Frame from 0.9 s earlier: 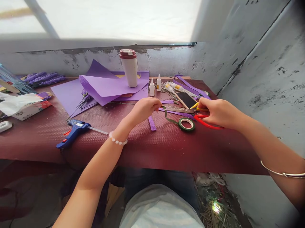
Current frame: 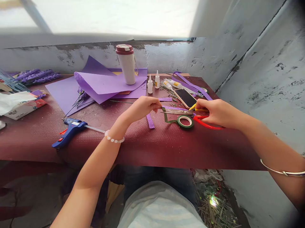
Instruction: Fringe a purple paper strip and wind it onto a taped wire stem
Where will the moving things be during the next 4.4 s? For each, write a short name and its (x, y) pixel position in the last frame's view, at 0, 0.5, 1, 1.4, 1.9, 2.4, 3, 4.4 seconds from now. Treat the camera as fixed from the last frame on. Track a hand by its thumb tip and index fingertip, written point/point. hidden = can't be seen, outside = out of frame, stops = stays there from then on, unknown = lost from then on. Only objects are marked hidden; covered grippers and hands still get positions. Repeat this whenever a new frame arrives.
red and yellow scissors: (193, 113) (195, 112) (195, 113) (194, 115) (193, 116) (192, 111) (179, 107) (179, 107)
thin green wire stem: (129, 103) (129, 102) (129, 103) (130, 103) (129, 105) (121, 107) (126, 120) (144, 153)
left hand: (157, 105)/(160, 109) (157, 105)/(160, 109) (157, 106)/(160, 109) (158, 108)/(161, 113) (157, 109)/(160, 114) (152, 101)/(154, 105) (166, 116)/(168, 121) (172, 148)/(172, 157)
right hand: (200, 118)/(203, 113) (201, 116)/(204, 111) (200, 118)/(203, 113) (199, 120)/(204, 116) (200, 120)/(203, 117) (196, 115)/(200, 113) (173, 124)/(173, 116) (175, 150)/(178, 152)

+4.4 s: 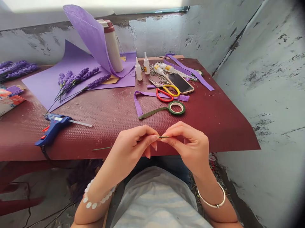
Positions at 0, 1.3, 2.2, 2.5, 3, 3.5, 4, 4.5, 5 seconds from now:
thin green wire stem: (126, 143) (130, 140) (123, 129) (102, 124) (118, 131) (119, 132) (122, 129) (102, 99) (103, 97)
left hand: (157, 136)/(157, 146) (163, 137)/(165, 138) (161, 137)/(167, 136) (163, 137)/(168, 136) (157, 138)/(167, 139) (161, 141)/(170, 142) (160, 142)/(168, 143) (143, 89)/(141, 87) unknown
right hand: (161, 138)/(163, 139) (171, 135)/(171, 138) (169, 135)/(172, 141) (170, 135)/(174, 142) (166, 141)/(166, 143) (171, 129)/(173, 148) (167, 133)/(176, 156) (183, 97)/(195, 111) (171, 111)/(176, 102)

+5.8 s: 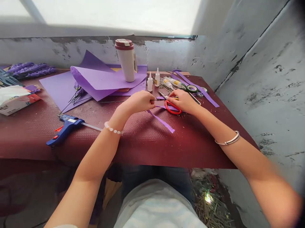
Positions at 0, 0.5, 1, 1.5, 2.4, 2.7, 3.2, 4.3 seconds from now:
red and yellow scissors: (171, 104) (174, 97) stops
thin green wire stem: (120, 102) (115, 97) (115, 90) (123, 99) (128, 97) (137, 103) (177, 79) (148, 124)
fringed purple paper strip: (152, 113) (148, 101) (149, 112) (173, 132) (162, 111) (166, 115) (192, 122) (190, 79)
left hand: (152, 106)/(149, 108) (147, 99)/(144, 103) (153, 83)/(152, 92) (156, 91)/(157, 93) (153, 98)/(155, 99) (157, 107)/(163, 106) (178, 76)/(175, 80) (165, 106)/(164, 115)
right hand: (169, 99)/(170, 98) (180, 107)/(175, 105) (173, 92)/(171, 93) (165, 102)/(167, 99) (158, 108)/(161, 100) (158, 107)/(157, 103) (180, 81)/(175, 87) (166, 101)/(167, 95)

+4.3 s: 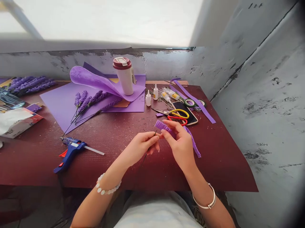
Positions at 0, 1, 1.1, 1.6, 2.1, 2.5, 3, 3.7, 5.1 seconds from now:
thin green wire stem: (146, 155) (144, 153) (143, 153) (133, 159) (147, 200) (148, 194) (149, 163) hidden (156, 135)
fringed purple paper strip: (183, 129) (172, 135) (173, 134) (182, 160) (182, 221) (178, 221) (158, 182) (158, 157) (170, 156)
blue hot glue gun: (71, 151) (71, 151) (71, 151) (71, 151) (71, 151) (78, 145) (152, 129) (167, 128) (173, 131)
left hand: (162, 137)/(162, 143) (162, 136)/(159, 136) (162, 135)/(159, 136) (152, 132)/(153, 133) (174, 213)/outside (172, 205)/(167, 215) (157, 168)/(150, 181) (157, 130)/(156, 134) (158, 134)/(154, 144)
right hand: (163, 130)/(164, 122) (180, 133)/(173, 123) (181, 134)/(175, 123) (191, 175)/(183, 184) (99, 154)/(89, 160) (62, 166)/(67, 171) (142, 138)/(142, 138) (164, 143)/(166, 135) (161, 138)/(165, 135)

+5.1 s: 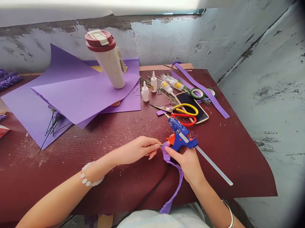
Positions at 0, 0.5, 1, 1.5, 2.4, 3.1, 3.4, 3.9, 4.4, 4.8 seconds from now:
thin green wire stem: (160, 146) (160, 146) hidden hidden (149, 130) (138, 141) (134, 144) (135, 143) (151, 130) (151, 129)
fringed purple paper strip: (181, 174) (180, 175) (180, 175) (180, 175) (156, 169) (151, 173) (159, 171) (159, 169) (156, 172) (156, 169)
blue hot glue gun: (181, 136) (181, 136) (180, 136) (181, 137) (190, 143) (174, 140) (179, 138) (176, 134) (178, 147) (178, 146)
left hand: (162, 146)/(158, 157) (163, 146)/(163, 150) (164, 146)/(161, 152) (164, 150)/(162, 157) (154, 131)/(153, 134) (155, 130)/(152, 133) (155, 131)/(152, 133) (154, 130)/(152, 130) (158, 133)/(153, 134) (155, 131)/(153, 132)
right hand: (166, 146)/(170, 141) (165, 146)/(170, 141) (165, 147)/(167, 141) (166, 147)/(168, 147) (176, 148)/(176, 149) (153, 150)/(166, 143) (161, 148)/(168, 142) (160, 143)/(166, 139) (167, 151)/(167, 152) (167, 151)/(168, 153)

